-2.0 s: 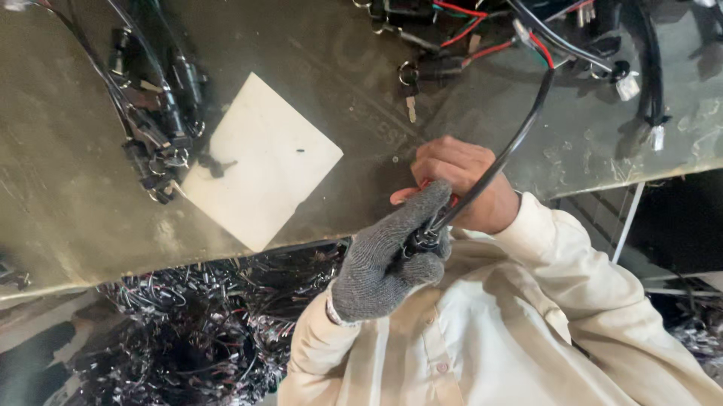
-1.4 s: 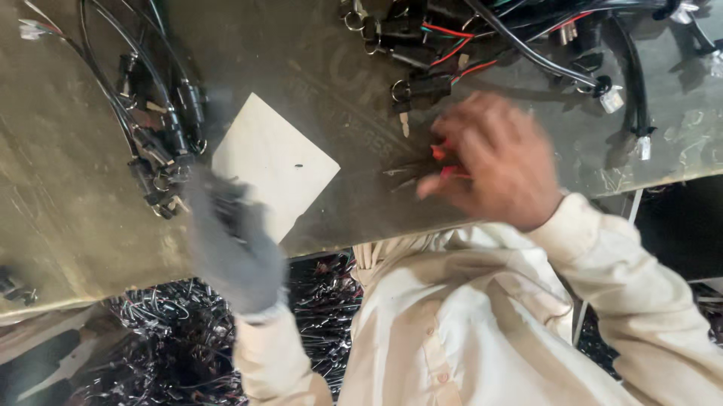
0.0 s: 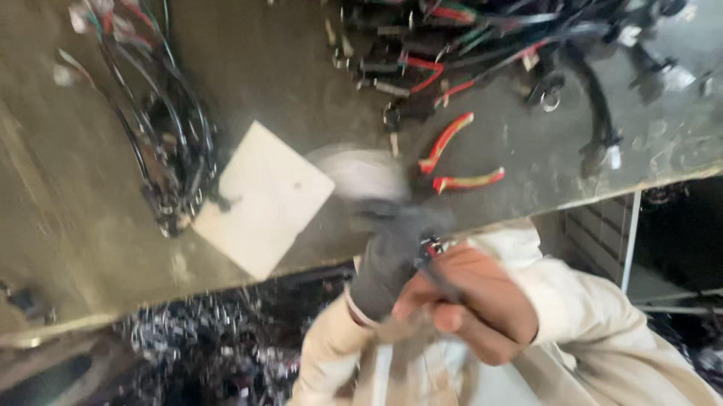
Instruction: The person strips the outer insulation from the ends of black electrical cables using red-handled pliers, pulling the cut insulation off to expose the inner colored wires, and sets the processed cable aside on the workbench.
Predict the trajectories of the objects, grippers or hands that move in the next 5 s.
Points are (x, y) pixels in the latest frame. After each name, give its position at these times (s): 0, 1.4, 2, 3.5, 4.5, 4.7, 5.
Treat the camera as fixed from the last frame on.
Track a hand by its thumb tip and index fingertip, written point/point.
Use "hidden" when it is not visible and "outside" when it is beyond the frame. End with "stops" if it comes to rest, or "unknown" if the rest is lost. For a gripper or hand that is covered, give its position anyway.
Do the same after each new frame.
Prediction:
red-handled pliers: (443, 169) (443, 169) (443, 169) (443, 169) (437, 172) (469, 165) (429, 213)
black cable with key switch: (438, 276) (351, 189) (324, 245) (314, 213) (326, 125) (400, 132) (436, 155)
left hand: (430, 261)/(434, 244) (371, 221)/(381, 199) (409, 239)/(389, 223) (413, 242)/(416, 211) (367, 214)/(374, 189) (392, 233)/(403, 209) (411, 248)/(416, 217)
right hand: (435, 318)/(415, 306) (416, 240)/(407, 197) (424, 240)/(413, 205) (421, 238)/(418, 237) (431, 193)/(447, 143) (465, 193)/(451, 163) (412, 216)/(419, 196)

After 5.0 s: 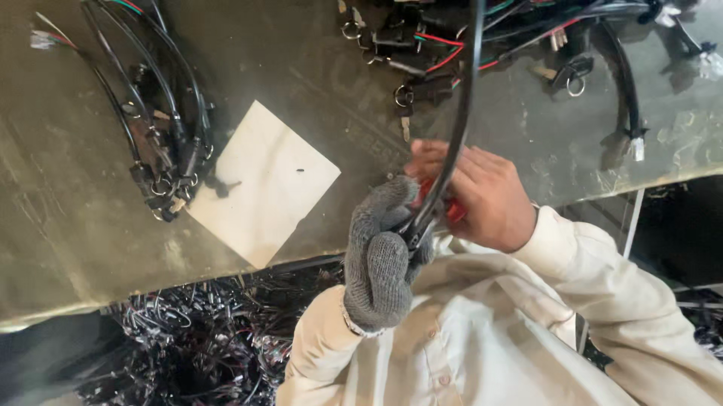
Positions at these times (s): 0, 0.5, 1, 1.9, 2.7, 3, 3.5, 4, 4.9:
red-handled pliers: (443, 203) (439, 208) (444, 214) (446, 223) (453, 224) (434, 191) (458, 148) stops
black cable with key switch: (456, 141) (412, 133) (438, 142) (490, 171) (499, 165) (365, 214) (193, 92) stops
black cable with key switch: hidden hidden hidden hidden hidden hidden (511, 75) (514, 153) (456, 236)
left hand: (423, 239)/(429, 207) (418, 236)/(406, 194) (395, 226)/(378, 197) (426, 279)/(424, 214) (427, 273)/(433, 204) (380, 234)/(366, 179) (403, 188)/(373, 138) (430, 220)/(438, 204) (437, 257)/(459, 252)
right hand: (423, 206)/(432, 184) (432, 220)/(432, 186) (443, 216)/(452, 200) (396, 230)/(427, 209) (406, 220)/(438, 204) (422, 197)/(434, 162) (529, 85)/(509, 70) (518, 169)/(487, 189) (471, 309)/(465, 278)

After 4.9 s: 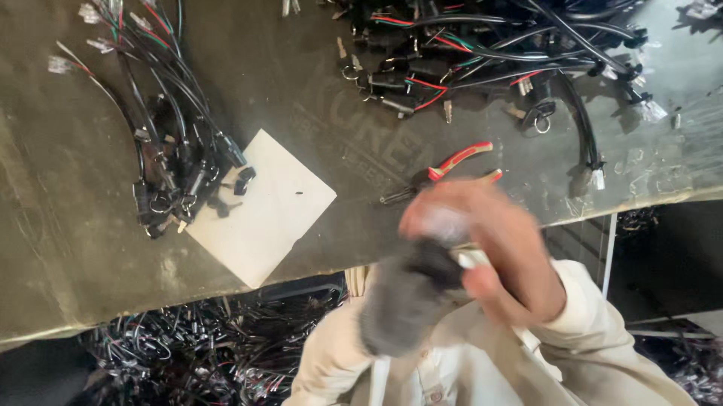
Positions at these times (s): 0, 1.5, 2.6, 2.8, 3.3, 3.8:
red-handled pliers: (441, 173) (441, 173) (441, 173) (441, 173) (452, 171) (440, 223)
black cable with key switch: (443, 250) (299, 220) (344, 184) (359, 142) (379, 134) (465, 155)
left hand: (426, 271)/(446, 268) (416, 235)/(403, 224) (418, 256)/(424, 248) (410, 231)/(413, 196) (384, 227)/(390, 208) (417, 262)/(416, 220)
right hand: (456, 308)/(451, 286) (439, 232)/(416, 205) (420, 265)/(396, 241) (424, 220)/(420, 195) (445, 203)/(456, 173) (413, 223)/(439, 205)

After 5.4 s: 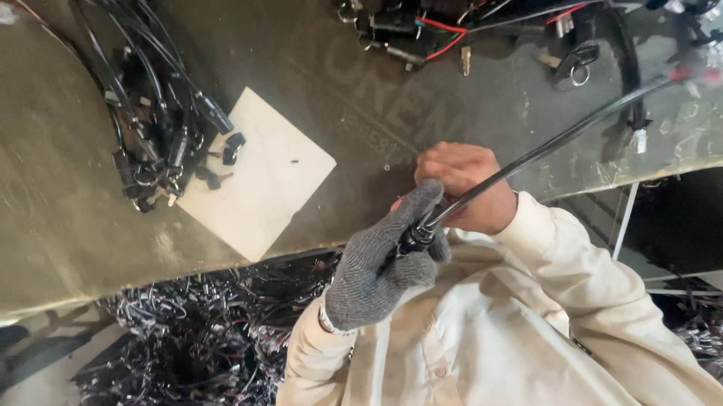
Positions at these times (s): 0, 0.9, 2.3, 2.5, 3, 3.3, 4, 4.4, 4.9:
red-handled pliers: (447, 209) (463, 124) stops
black cable with key switch: hidden hidden (462, 191) (532, 278) (404, 166) (334, 193) (322, 219) (314, 161) (323, 253)
left hand: (431, 259)/(432, 191) (399, 153)/(363, 100) (409, 218)/(414, 234) (483, 283)/(486, 292) (384, 192)/(412, 173) (403, 188)/(390, 166) (427, 206)/(415, 182) (436, 190)/(430, 166) (425, 254)/(427, 220)
right hand: (422, 210)/(434, 184) (545, 12)/outside (459, 245)/(455, 188) (649, 285)/(560, 293) (507, 98)/(435, 77) (423, 193)/(440, 154) (436, 198)/(427, 171) (436, 182)/(439, 194) (421, 255)/(439, 259)

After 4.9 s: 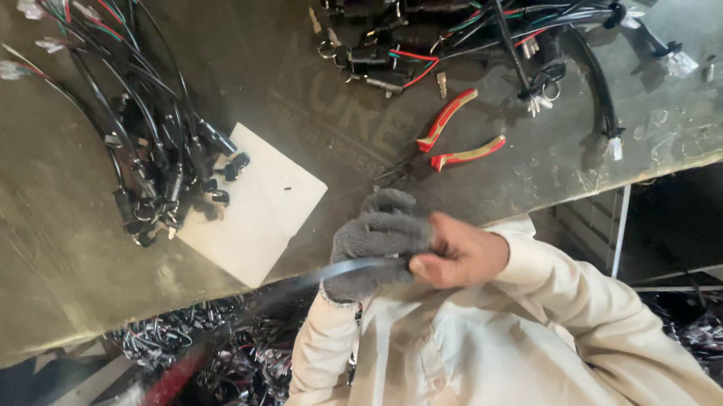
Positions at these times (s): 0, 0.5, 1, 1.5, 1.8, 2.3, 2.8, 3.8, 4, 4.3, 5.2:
red-handled pliers: (438, 150) (438, 150) (447, 155) (431, 225) (424, 209) (429, 219) (427, 216) (434, 155) stops
black cable with key switch: (316, 276) (322, 136) (344, 150) (420, 142) (397, 143) (439, 141) (440, 141) (143, 149) stops
black cable with key switch: hidden hidden hidden hidden hidden hidden hidden hidden hidden (478, 215) (399, 249)
left hand: (416, 270)/(416, 237) (389, 215)/(394, 178) (390, 228)/(398, 207) (421, 267)/(417, 223) (409, 255)/(382, 205) (403, 240)/(366, 206) (402, 239)/(365, 193) (249, 184)/(172, 164) (349, 187)/(309, 148) (420, 235)/(404, 210) (305, 252)/(353, 226)
right hand: (415, 270)/(434, 272) (428, 211)/(428, 168) (446, 184)/(453, 144) (404, 217)/(425, 198) (423, 219)/(420, 191) (437, 228)/(442, 202) (418, 227)/(430, 206) unknown

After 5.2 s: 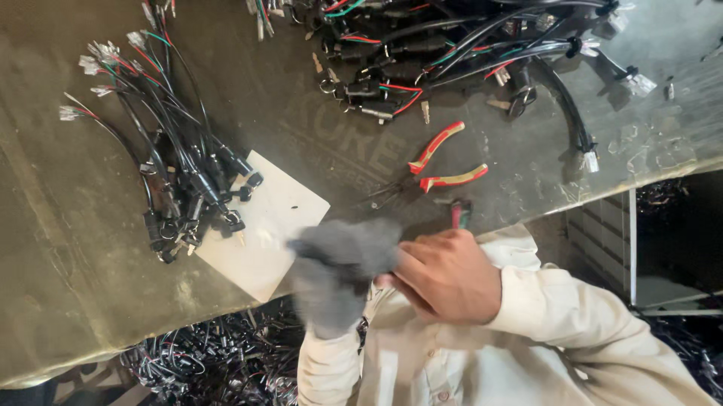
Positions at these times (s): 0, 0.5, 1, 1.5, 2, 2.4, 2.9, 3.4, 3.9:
black cable with key switch: (395, 257) (482, 277) (460, 222) (325, 229) (299, 232) (442, 220) (440, 184) (283, 234) (288, 213)
left hand: (309, 257)/(353, 236) (488, 323)/(464, 277) (416, 276)/(432, 286) (390, 226)/(379, 211) (279, 232)/(298, 203) (425, 242)/(455, 248) (412, 250)/(430, 247) (391, 240)/(371, 225) (403, 237)/(380, 223)
right hand: (385, 284)/(414, 270) (598, 239)/(553, 301) (596, 102)/(580, 130) (415, 247)/(417, 216) (404, 253)/(395, 206) (454, 173)/(434, 209) (498, 103)/(463, 109) (412, 246)/(404, 216) (418, 244)/(396, 213)

